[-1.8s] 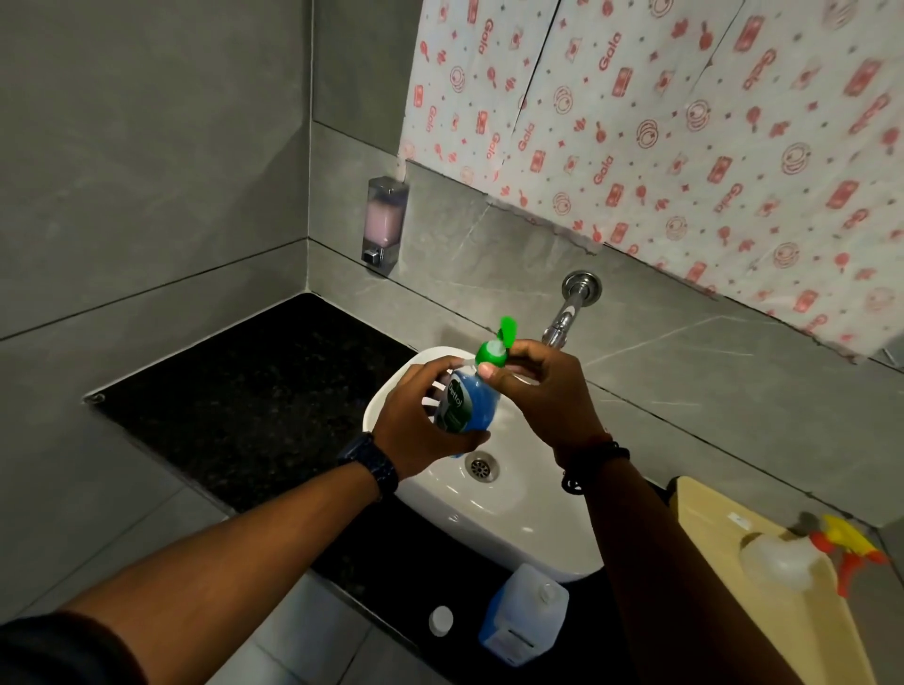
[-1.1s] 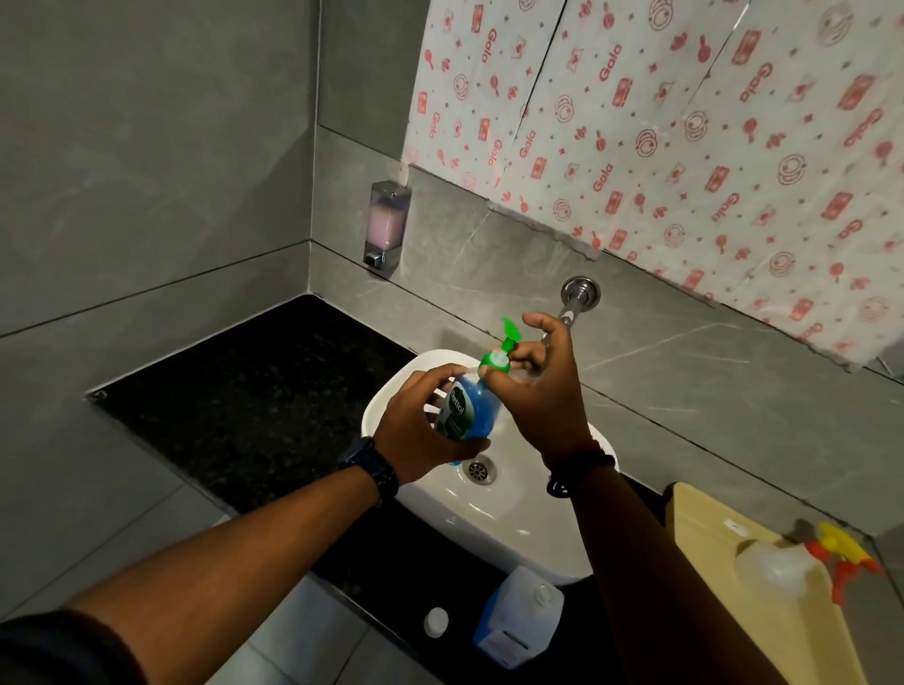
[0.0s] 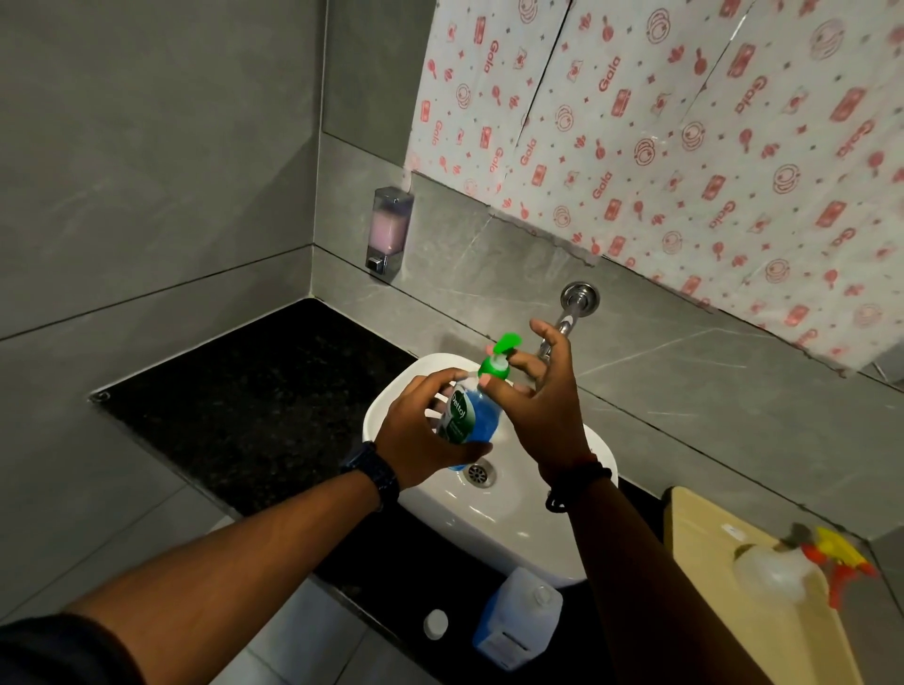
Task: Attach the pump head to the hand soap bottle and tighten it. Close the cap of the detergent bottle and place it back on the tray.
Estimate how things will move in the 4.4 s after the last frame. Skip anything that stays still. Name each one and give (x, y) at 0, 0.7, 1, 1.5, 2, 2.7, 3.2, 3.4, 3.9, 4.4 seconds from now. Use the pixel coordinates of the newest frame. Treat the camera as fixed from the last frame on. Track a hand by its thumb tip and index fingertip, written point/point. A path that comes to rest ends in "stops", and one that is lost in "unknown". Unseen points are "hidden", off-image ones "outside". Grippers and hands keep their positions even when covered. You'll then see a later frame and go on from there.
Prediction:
blue hand soap bottle: (470, 414) (474, 412) (473, 415) (464, 416) (351, 452) (294, 479) (305, 487) stops
green pump head: (500, 356) (504, 349) (502, 352) (489, 356) (362, 406) (294, 459) stops
translucent blue detergent bottle: (517, 619) (517, 619) (517, 619) (517, 619) (517, 619) (517, 619) (517, 619) (517, 619) (520, 616) (555, 551)
small white bottle cap: (435, 624) (435, 624) (435, 624) (435, 624) (435, 624) (435, 624) (435, 624) (435, 624) (436, 626) (544, 461)
left hand: (489, 443)/(464, 372) (493, 446)/(466, 375) (488, 448)/(467, 377) (479, 444)/(460, 376) (373, 482)/(348, 425) (309, 521)/(286, 463) (389, 590)/(379, 571) (438, 646)/(436, 593) (445, 640)/(449, 610) (558, 471)/(561, 452)
right hand: (479, 377)/(523, 323) (474, 373)/(533, 345) (477, 377)/(519, 334) (485, 342)/(482, 333) (402, 446)/(412, 434) (319, 548)/(347, 509) (443, 493)/(456, 484) (555, 549)/(575, 544) (503, 647)/(533, 594) (540, 567)/(577, 531)

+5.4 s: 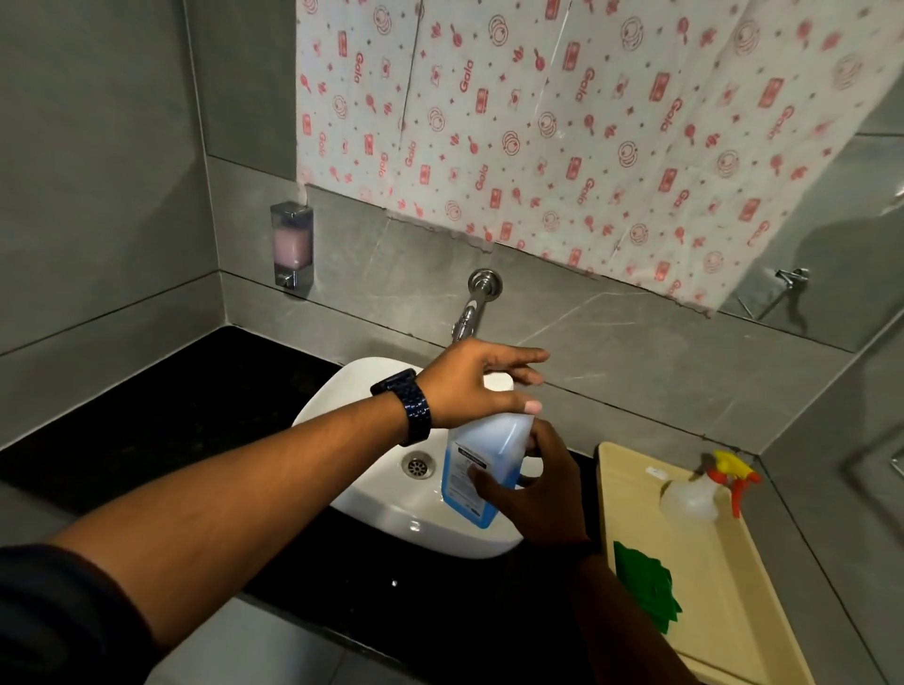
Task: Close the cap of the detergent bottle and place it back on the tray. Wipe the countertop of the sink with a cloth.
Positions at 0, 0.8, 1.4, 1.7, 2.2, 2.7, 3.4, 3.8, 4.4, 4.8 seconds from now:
translucent blue detergent bottle: (484, 465) (503, 455) (493, 460) (501, 459) (498, 448) (494, 423) (597, 422) (657, 477) (643, 460) (643, 464)
small white bottle cap: hidden (513, 380) (500, 385) (511, 388) (510, 374) (499, 353) (631, 385) (687, 446) (663, 434) (665, 433)
left hand: (536, 410)/(543, 352) (530, 401)/(519, 368) (515, 411)/(509, 355) (497, 389)/(503, 370) (527, 389)/(505, 351) (500, 378)/(477, 321) (576, 458)/(577, 399) (619, 486)/(615, 458) (621, 511)/(614, 468) (617, 511)/(612, 466)
right hand: (471, 468)/(507, 425) (479, 460)/(527, 426) (473, 467)/(516, 422) (478, 465)/(522, 426) (475, 455)/(522, 417) (477, 429)/(506, 395) (574, 414)/(617, 402) (646, 465)/(682, 461) (628, 450)/(663, 449) (629, 519)/(644, 514)

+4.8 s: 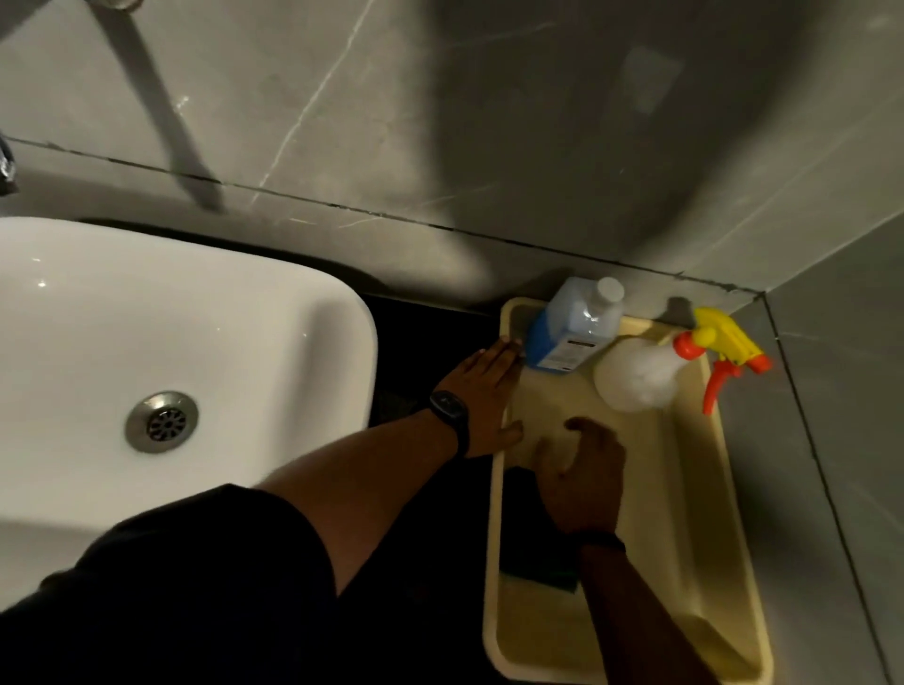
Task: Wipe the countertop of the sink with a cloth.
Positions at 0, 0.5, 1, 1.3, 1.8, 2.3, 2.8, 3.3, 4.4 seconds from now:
green cloth: (534, 534) (532, 519) (412, 638) outside (217, 674) outside (234, 668) outside outside
left hand: (523, 426)/(523, 348) (527, 491)/(522, 468) outside/(319, 651) outside outside outside outside outside outside
right hand: (540, 441)/(567, 423) (515, 513)/(532, 483) (398, 629)/(439, 572) (289, 678)/(335, 612) (185, 676)/(246, 618) outside (224, 678)/(267, 609) outside/(19, 631) outside/(113, 681)

